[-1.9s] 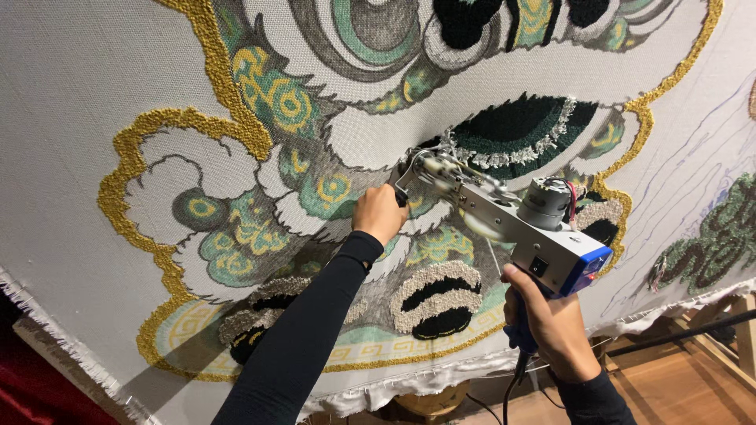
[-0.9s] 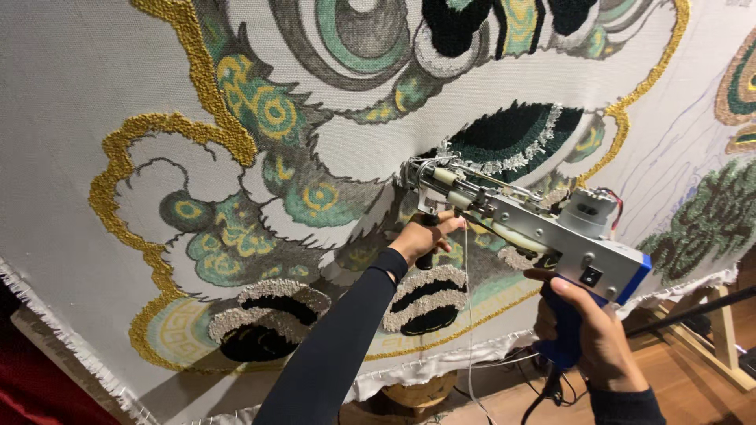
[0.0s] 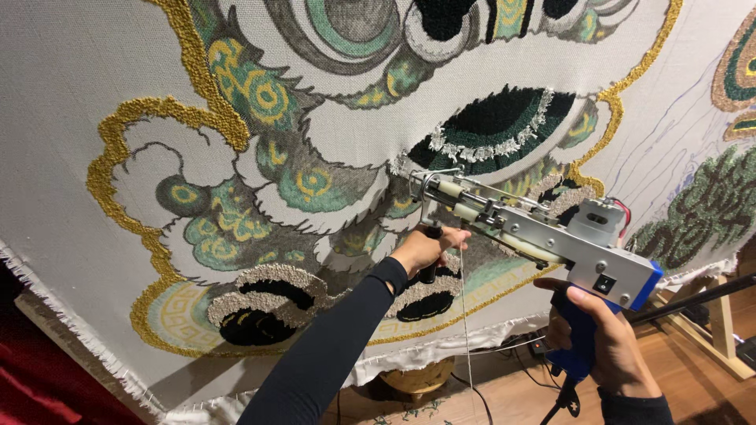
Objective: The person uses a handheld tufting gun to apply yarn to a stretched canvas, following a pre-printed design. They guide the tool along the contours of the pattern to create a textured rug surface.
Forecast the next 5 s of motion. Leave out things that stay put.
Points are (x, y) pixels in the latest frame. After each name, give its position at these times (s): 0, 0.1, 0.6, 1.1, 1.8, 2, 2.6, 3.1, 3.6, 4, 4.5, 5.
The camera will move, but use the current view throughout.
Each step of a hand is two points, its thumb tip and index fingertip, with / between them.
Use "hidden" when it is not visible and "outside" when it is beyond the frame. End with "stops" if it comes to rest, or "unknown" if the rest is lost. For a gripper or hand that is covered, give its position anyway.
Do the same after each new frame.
silver and blue tufting gun: (560, 246) (556, 244) (548, 244) (532, 237) (501, 219) (502, 224) (502, 225) (507, 221) (509, 219) (510, 222) (521, 220) (574, 228)
left hand: (465, 233)/(469, 240) (463, 237)/(462, 247) (454, 244)/(454, 246) (444, 235)/(444, 236) (380, 219)/(371, 219) (374, 214)/(364, 208) (372, 207)/(364, 202) (372, 203)/(364, 198) (375, 201)/(366, 194) (376, 203)/(367, 194) (420, 214)/(407, 214) (477, 229)/(483, 226)
right hand: (575, 291)/(541, 283) (570, 292)/(537, 284) (562, 291)/(531, 287) (539, 281)/(519, 289) (489, 259)/(494, 270) (487, 261)/(490, 270) (487, 258)/(486, 269) (492, 253)/(493, 262) (493, 252)/(491, 265) (497, 256)/(497, 262) (520, 259)/(514, 274) (595, 275)/(581, 294)

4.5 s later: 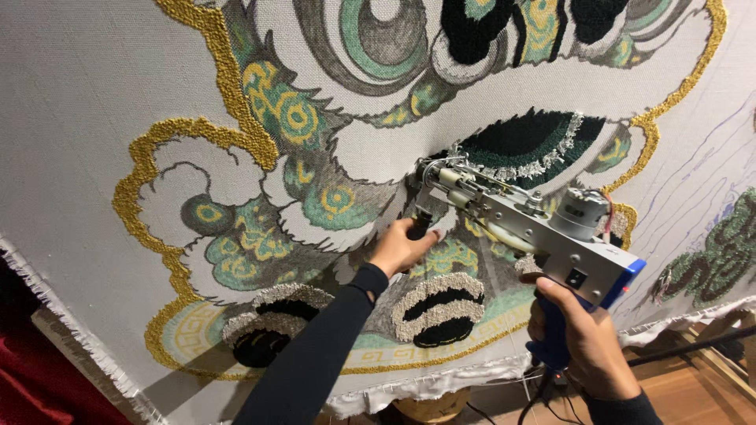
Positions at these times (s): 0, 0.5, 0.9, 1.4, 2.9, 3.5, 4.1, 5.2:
silver and blue tufting gun: (546, 243) (601, 254) (622, 258) (583, 261) (566, 260) (538, 249) (527, 252) (526, 248)
left hand: (441, 233)/(427, 233) (500, 250)/(505, 248) (509, 254)/(512, 250) (487, 263)/(491, 256) (473, 260)/(478, 256) (425, 248)/(403, 251) (392, 231)/(380, 225) (396, 222)/(383, 216)
right hand: (546, 283)/(540, 299) (624, 303)/(609, 322) (645, 309)/(606, 311) (602, 312)/(572, 308) (577, 302)/(564, 318) (532, 290)/(519, 294) (512, 295)/(514, 300) (509, 288)/(516, 298)

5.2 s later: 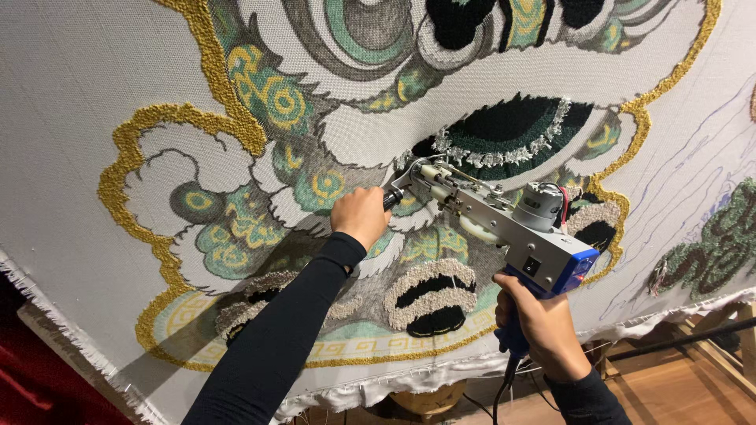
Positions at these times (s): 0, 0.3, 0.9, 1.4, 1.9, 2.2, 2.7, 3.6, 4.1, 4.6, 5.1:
silver and blue tufting gun: (517, 238) (521, 237) (522, 233) (522, 234) (531, 236) (558, 243) (600, 263) (570, 277) (557, 272) (544, 266) (516, 245)
left hand: (389, 214)/(376, 208) (390, 211)/(377, 204) (390, 207)/(379, 200) (391, 207)/(379, 202) (402, 215)/(393, 211) (464, 228)/(458, 203) (486, 246)/(490, 250) (468, 264)/(473, 266) (459, 264)/(463, 269) (453, 256)/(455, 256) (416, 229)/(401, 234)
right hand: (499, 278)/(506, 288) (502, 277)/(507, 283) (503, 272)/(509, 281) (503, 273)/(497, 273) (514, 277)/(506, 276) (557, 294)/(556, 314) (604, 321)/(570, 307) (576, 331)/(546, 323) (562, 324)/(536, 320) (544, 314)/(520, 309) (507, 288)/(504, 288)

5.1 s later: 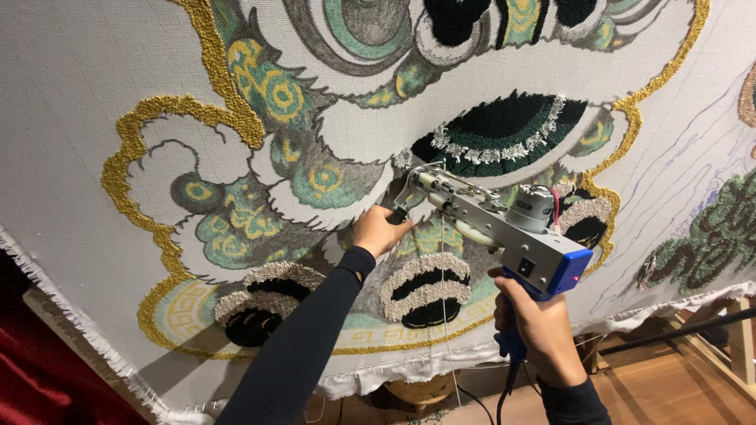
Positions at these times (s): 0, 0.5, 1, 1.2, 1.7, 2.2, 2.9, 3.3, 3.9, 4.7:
silver and blue tufting gun: (510, 238) (505, 237) (509, 234) (513, 233) (518, 235) (521, 236) (560, 247) (584, 262) (573, 267) (553, 263)
left hand: (412, 223)/(397, 228) (395, 213)/(384, 203) (399, 207)/(387, 197) (398, 204)/(391, 202) (403, 202)/(394, 204) (407, 202)/(395, 202) (466, 227)/(460, 215) (485, 242)/(485, 241) (475, 250)/(477, 250) (461, 255)/(461, 255)
right hand: (501, 281)/(498, 281) (494, 279)/(489, 284) (495, 274)/(492, 278) (499, 273)/(495, 277) (502, 275)/(503, 283) (505, 275)/(502, 280) (563, 300)/(562, 317) (590, 319)/(560, 308) (575, 318)/(565, 339) (559, 315)/(535, 313)

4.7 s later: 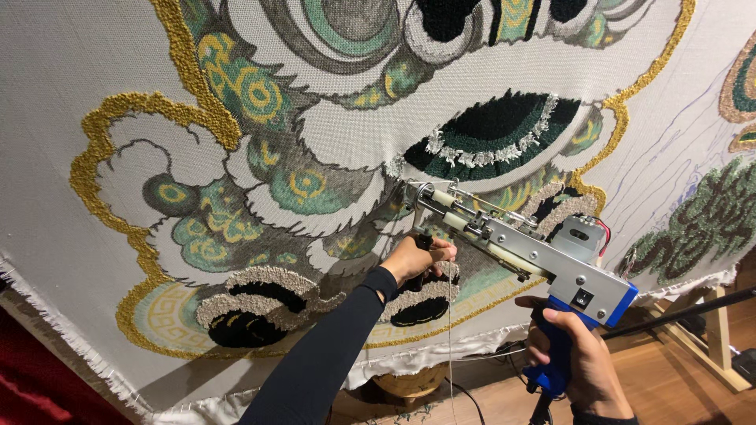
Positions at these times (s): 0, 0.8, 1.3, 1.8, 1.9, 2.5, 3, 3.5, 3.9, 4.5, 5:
silver and blue tufting gun: (545, 260) (502, 238) (499, 238) (500, 234) (500, 233) (503, 231) (506, 234) (508, 234) (538, 230) (598, 249) (559, 251)
left hand: (453, 253)/(453, 252) (403, 235)/(386, 239) (380, 221)/(371, 206) (381, 218)/(371, 212) (381, 215)/(373, 210) (380, 211)/(376, 207) (384, 213)/(377, 207) (389, 215)/(380, 208) (446, 222)/(442, 208) (487, 233)/(490, 234) (464, 251)/(470, 252)
right hand: (551, 312)/(527, 310) (496, 286)/(487, 277) (489, 281)/(491, 286) (489, 279)/(485, 282) (489, 276)/(487, 279) (494, 276)/(489, 278) (495, 277)/(487, 276) (496, 278)/(487, 274) (540, 287)/(537, 296) (610, 307)/(573, 288) (572, 309)/(546, 300)

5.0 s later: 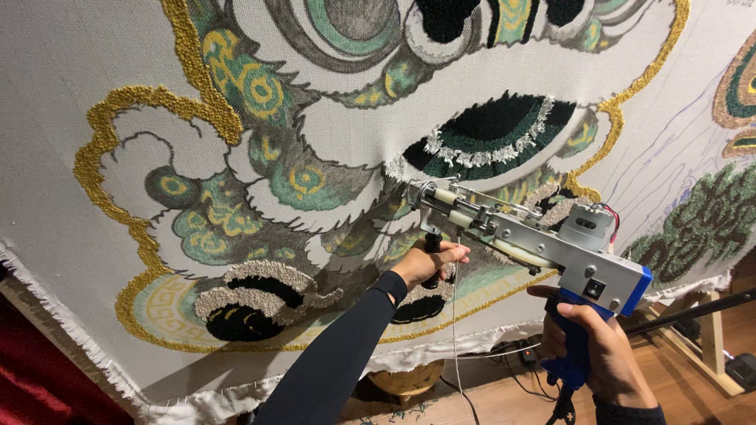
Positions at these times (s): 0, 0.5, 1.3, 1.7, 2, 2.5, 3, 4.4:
silver and blue tufting gun: (554, 250) (546, 247) (545, 250) (528, 243) (506, 238) (501, 238) (503, 233) (533, 236)
left hand: (461, 250)/(467, 251) (455, 248)/(460, 252) (455, 253)/(459, 255) (443, 248)/(444, 244) (414, 228)/(404, 239) (402, 218)/(390, 225) (403, 213)/(390, 221) (446, 221)/(443, 208)
right hand: (565, 307)/(540, 299) (556, 304)/(536, 300) (554, 305)/(527, 293) (531, 292)/(527, 296) (497, 282)/(499, 286) (488, 279)/(484, 283) (491, 275)/(487, 279) (532, 287)/(527, 296)

